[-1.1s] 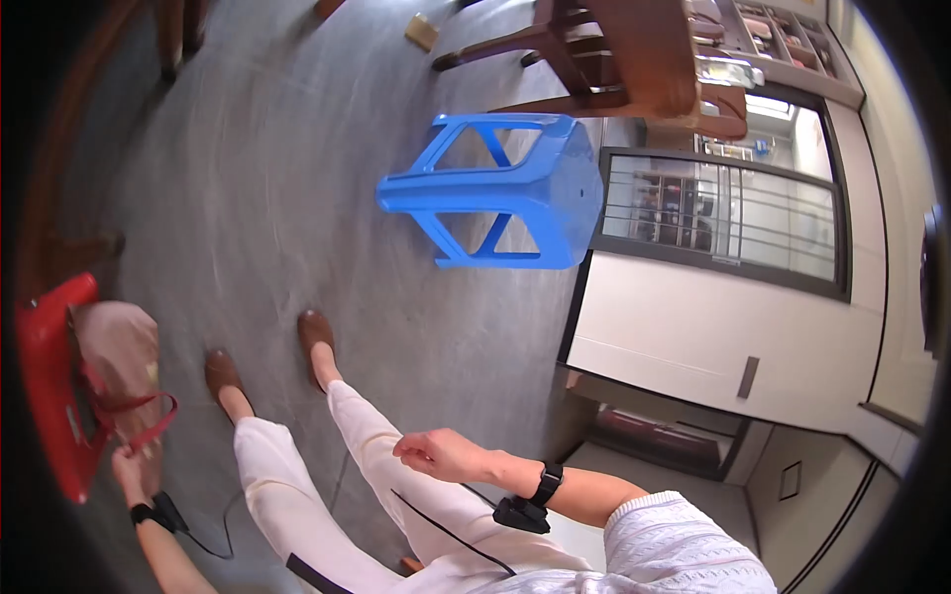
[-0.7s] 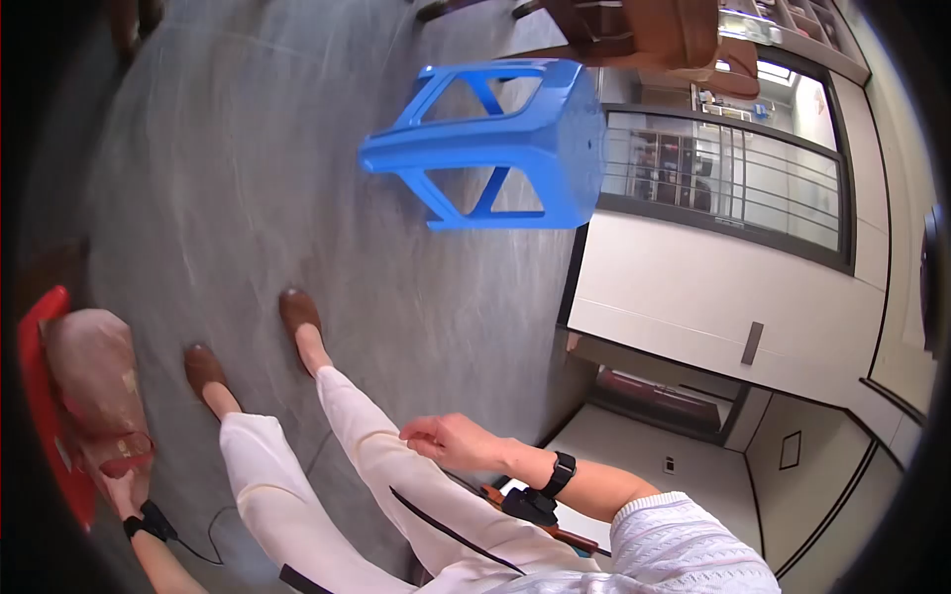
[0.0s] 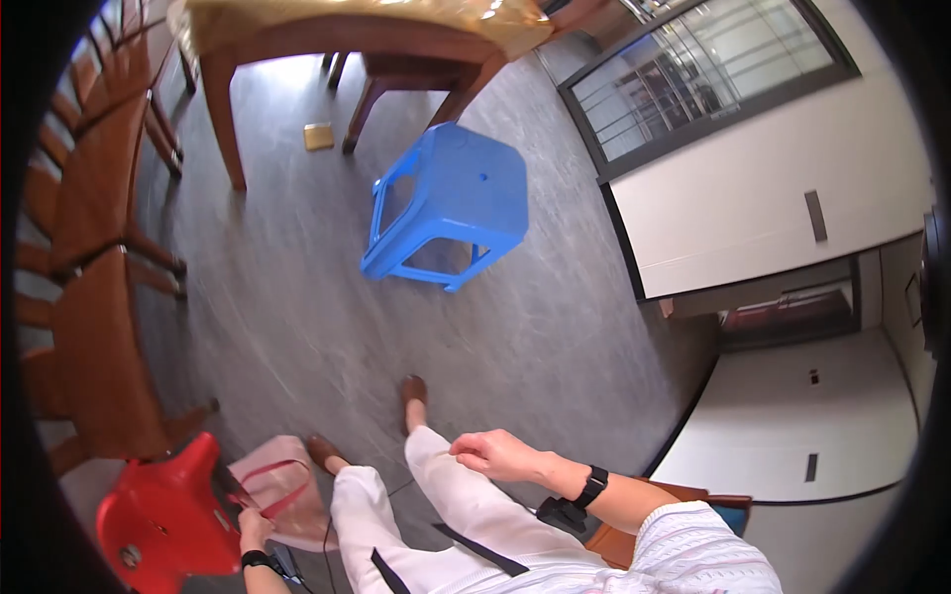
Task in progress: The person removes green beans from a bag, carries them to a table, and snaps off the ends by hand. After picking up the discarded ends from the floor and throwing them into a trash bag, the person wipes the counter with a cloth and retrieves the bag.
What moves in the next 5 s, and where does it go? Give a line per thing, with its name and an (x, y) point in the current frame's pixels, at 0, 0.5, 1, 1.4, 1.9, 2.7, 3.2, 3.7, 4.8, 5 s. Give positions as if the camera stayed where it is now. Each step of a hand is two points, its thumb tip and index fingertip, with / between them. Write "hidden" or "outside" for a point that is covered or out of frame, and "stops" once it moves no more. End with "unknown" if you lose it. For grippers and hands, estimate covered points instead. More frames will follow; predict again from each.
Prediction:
pink tote bag with red handles: (279, 490) (364, 452) (489, 393) (560, 296) (610, 223) (556, 70) (552, 28) (526, 1) (533, 23) (530, 23)
left hand: (268, 523)/(263, 519) (363, 489)/(342, 481) (478, 387)/(457, 381) (561, 285)/(545, 282) (604, 207)/(593, 206) (571, 76)/(564, 76) (555, 24)/(549, 24) (534, 1)/outside (541, 9)/(541, 10) (540, 9)/(541, 10)
right hand: (460, 458)/(455, 452) (641, 392)/(632, 389) (697, 287)/(690, 287) (708, 234)/(704, 234) (686, 148)/(682, 147) (649, 62)/(645, 63) (615, 23)/(612, 24) (597, 14)/(595, 15) (548, 54)/(547, 56) (547, 56)/(546, 58)

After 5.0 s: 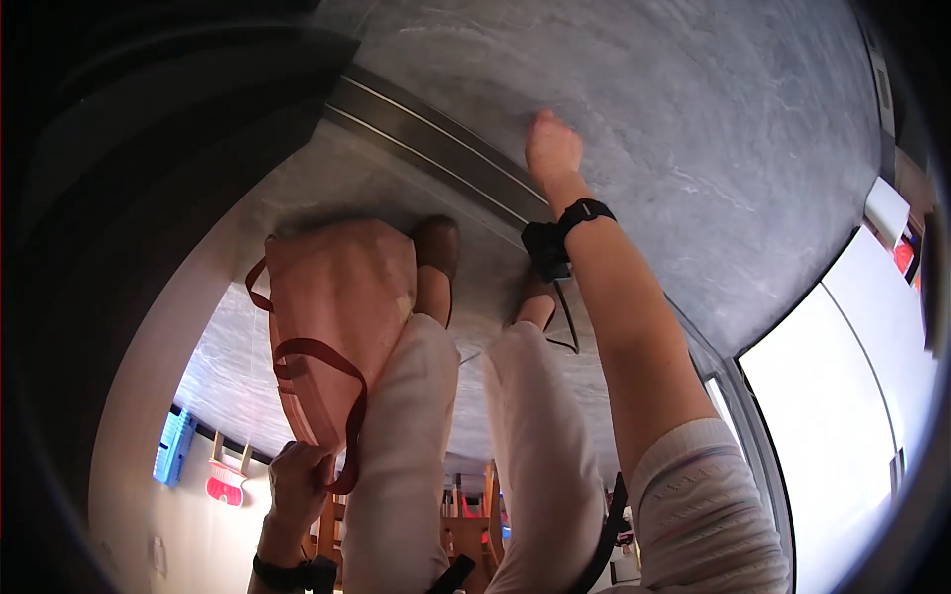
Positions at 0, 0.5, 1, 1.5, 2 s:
pink tote bag with red handles: (336, 315) (337, 331) (317, 441) (292, 498) (296, 522)
left hand: (322, 463)/(327, 456) (321, 464)/(325, 456) (315, 528)/(316, 522) (310, 545)/(298, 536) (348, 570)/(344, 556)
right hand: (538, 130)/(541, 124) (630, 182)/(624, 191) (891, 430)/(879, 438) unknown

